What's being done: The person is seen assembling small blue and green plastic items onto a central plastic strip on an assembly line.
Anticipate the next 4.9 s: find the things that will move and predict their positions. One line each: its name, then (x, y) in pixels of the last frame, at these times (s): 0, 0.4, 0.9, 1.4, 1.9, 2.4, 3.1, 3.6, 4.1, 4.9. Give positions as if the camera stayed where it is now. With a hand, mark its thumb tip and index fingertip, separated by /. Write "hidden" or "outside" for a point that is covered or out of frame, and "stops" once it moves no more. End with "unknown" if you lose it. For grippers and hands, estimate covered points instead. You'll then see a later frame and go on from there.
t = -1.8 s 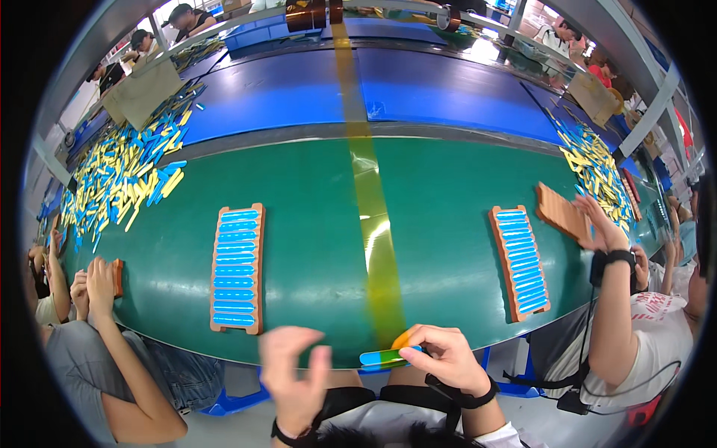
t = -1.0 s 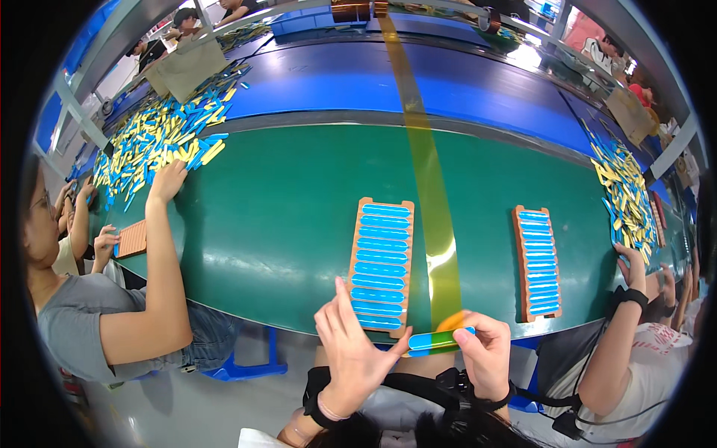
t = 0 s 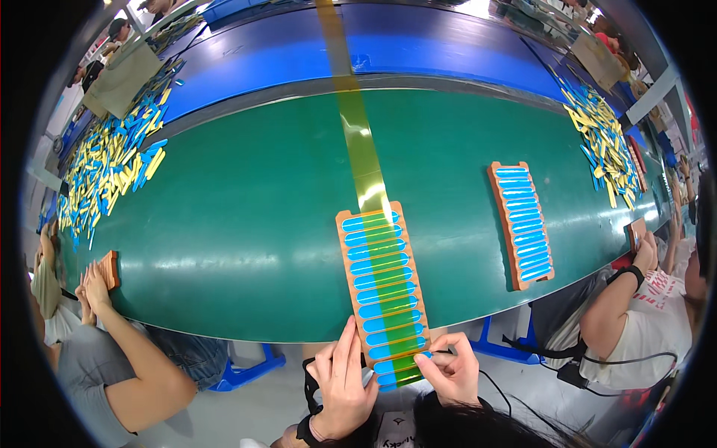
amber tape strip with blue plastic pieces: (387, 280) (390, 277) (388, 276) (391, 269) (391, 274) (392, 266) (387, 260) (456, 207) (395, 229) (342, 238)
orange grooved tray: (382, 283) (384, 279) (384, 279) (384, 279) (384, 279) (384, 279) (384, 279) (384, 279) (266, 170) (233, 136)
left hand: (372, 369)/(357, 332) (378, 363)/(376, 341) (372, 367)/(404, 359) (373, 365)/(401, 350) (344, 341)/(362, 289) (358, 118)/(330, 119) (360, 127)/(368, 132) (358, 171)/(374, 149) (239, 189)/(260, 144) (315, 214)/(343, 212)
right hand: (417, 361)/(432, 346) (418, 353)/(441, 346) (430, 341)/(452, 326) (414, 338)/(430, 323) (414, 340)/(430, 325) (405, 347)/(425, 328) (378, 176)/(389, 150) (494, 184)/(458, 171) (427, 246)/(410, 213) (505, 288)/(566, 244)

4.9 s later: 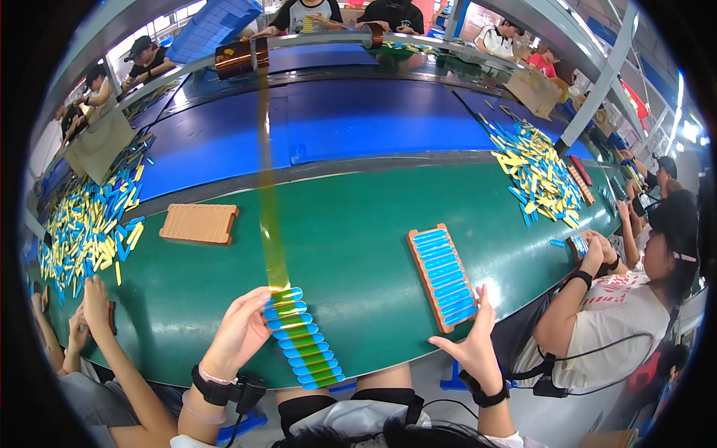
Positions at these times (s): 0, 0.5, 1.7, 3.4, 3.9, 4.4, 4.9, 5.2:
amber tape strip with blue plastic pieces: (287, 308) (246, 322) (336, 333) (335, 321) (331, 318) (327, 317) (323, 313) (333, 307)
orange grooved tray: (444, 278) (377, 313) (323, 324) stops
left hand: (265, 291)/(286, 288) (228, 301)/(245, 300) (348, 405)/(342, 397) (330, 395)/(352, 391) (326, 393)/(340, 377) (326, 393)/(343, 370) (288, 195)/(299, 199) (301, 199)/(308, 203)
right hand: (436, 332)/(488, 285) (373, 373)/(423, 324) (366, 402)/(362, 400) (366, 381)/(386, 373) (357, 371)/(385, 353) (351, 364)/(363, 349) (345, 369)/(356, 349) (328, 318)/(335, 295)

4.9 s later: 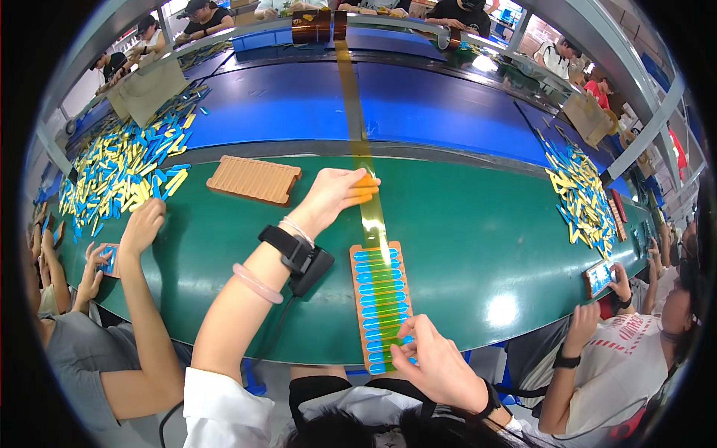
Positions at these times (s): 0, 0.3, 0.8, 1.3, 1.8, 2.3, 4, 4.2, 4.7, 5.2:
amber tape strip with blue plastic pieces: (383, 291) (390, 287) (390, 289) (307, 265) (311, 277) (325, 275) (390, 317) (387, 316) (394, 315) (394, 313)
orange grooved tray: (382, 306) (382, 306) (382, 306) (365, 293) (494, 184) (512, 187) (512, 187) (512, 187) hidden hidden
orange grooved tray: (600, 278) (600, 278) (600, 278) (600, 278) (600, 278) (600, 278) (600, 278) (380, 286) (389, 311) (396, 308)
left hand: (367, 167)/(373, 174) (381, 174)/(384, 180) (370, 194)/(374, 173) (298, 146)/(341, 196) (294, 220)/(320, 231) (319, 249)/(332, 245) (363, 347)/(354, 323) (369, 351)/(352, 320) (378, 385)/(366, 344) (374, 376)/(401, 375)
right hand: (395, 350)/(410, 332) (390, 296)/(403, 274) (442, 275)/(450, 253) (338, 287)/(351, 213) (488, 197)/(473, 155) (489, 346)/(548, 309) (405, 391)/(402, 386) (403, 383)/(408, 375) (417, 370)/(431, 360) (416, 369)/(431, 358)

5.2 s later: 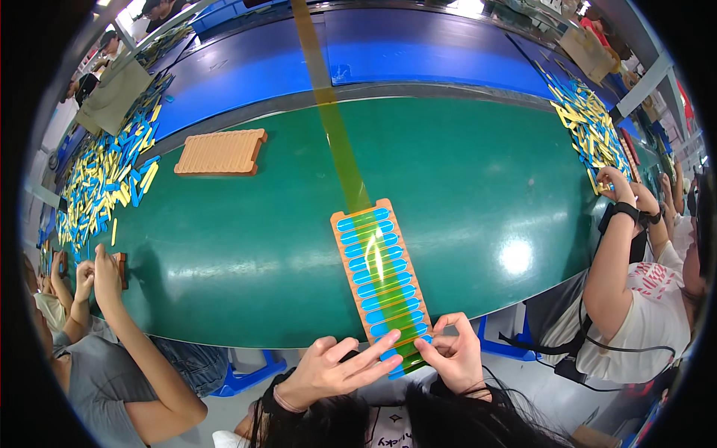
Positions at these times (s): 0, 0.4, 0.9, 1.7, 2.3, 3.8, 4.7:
amber tape strip with blue plastic pieces: (387, 280) (386, 276) (386, 273) (382, 258) (351, 229) (327, 253) (382, 295)
orange grooved tray: (117, 272) (117, 272) (117, 272) (117, 272) (117, 272) (244, 257) (341, 290)
left hand: (372, 356)/(400, 355) (378, 356)/(396, 348) (371, 338)/(387, 315) (346, 136)/(353, 141) (298, 75)/(299, 82) (275, 308)/(203, 279) (355, 360)/(323, 323)
right hand: (419, 343)/(436, 328) (427, 339)/(442, 326) (408, 325)/(420, 304) (354, 197)/(365, 176) (420, 236)/(431, 190) (323, 223)/(335, 233) (404, 370)/(396, 361)

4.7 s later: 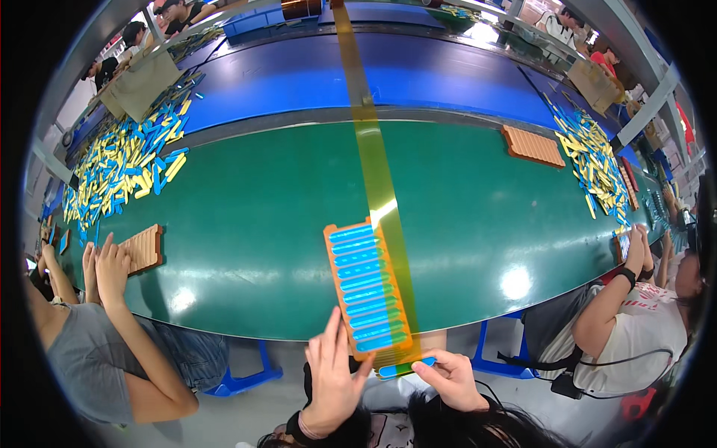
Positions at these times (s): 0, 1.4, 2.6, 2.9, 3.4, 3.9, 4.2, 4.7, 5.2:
amber tape strip with blue plastic pieces: (400, 297) (396, 269) (393, 259) (405, 235) (434, 230) (398, 246) (387, 253) (387, 275) (388, 294)
orange grooved tray: (367, 288) (389, 277) (389, 277) (389, 277) (376, 279) (220, 163) (216, 156) stops
left hand: (369, 359)/(345, 320) (381, 356)/(405, 341) (378, 155)/(381, 162) (365, 60)/(398, 75) (381, 267)/(406, 256) (203, 164)/(216, 135) (376, 219)/(375, 233) (387, 321)/(381, 324) (329, 328)/(335, 338)
right hand: (417, 368)/(409, 360) (424, 325)/(435, 310) (387, 183)/(399, 164) (408, 194)/(402, 201) (445, 198)/(439, 202) (405, 212)/(396, 212) (391, 220)/(391, 225) (401, 319)/(403, 319) (400, 330)/(401, 331)

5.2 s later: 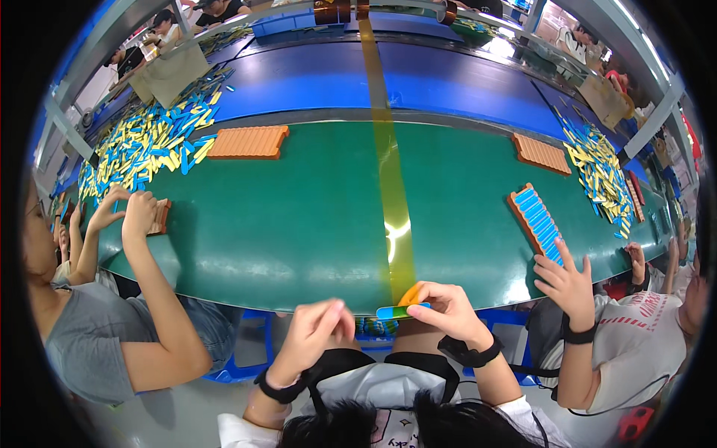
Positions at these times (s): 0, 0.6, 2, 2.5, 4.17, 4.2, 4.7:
amber tape strip with blue plastic pieces: (401, 274) (404, 275) (361, 259) (332, 271) (403, 256) stops
orange grooved tray: (538, 226) (538, 226) (538, 226) (438, 263) (396, 247) (397, 246) (397, 252)
left hand: (344, 304)/(347, 317) (394, 288)/(392, 289) (355, 311)/(353, 310) (326, 315)/(326, 311) (383, 326)/(366, 270) (383, 325)/(367, 266) (381, 319)/(375, 309)
right hand: (410, 309)/(411, 311) (412, 309)/(413, 311) (495, 291)/(547, 250) (404, 336)/(469, 288) (426, 314)/(435, 305) stops

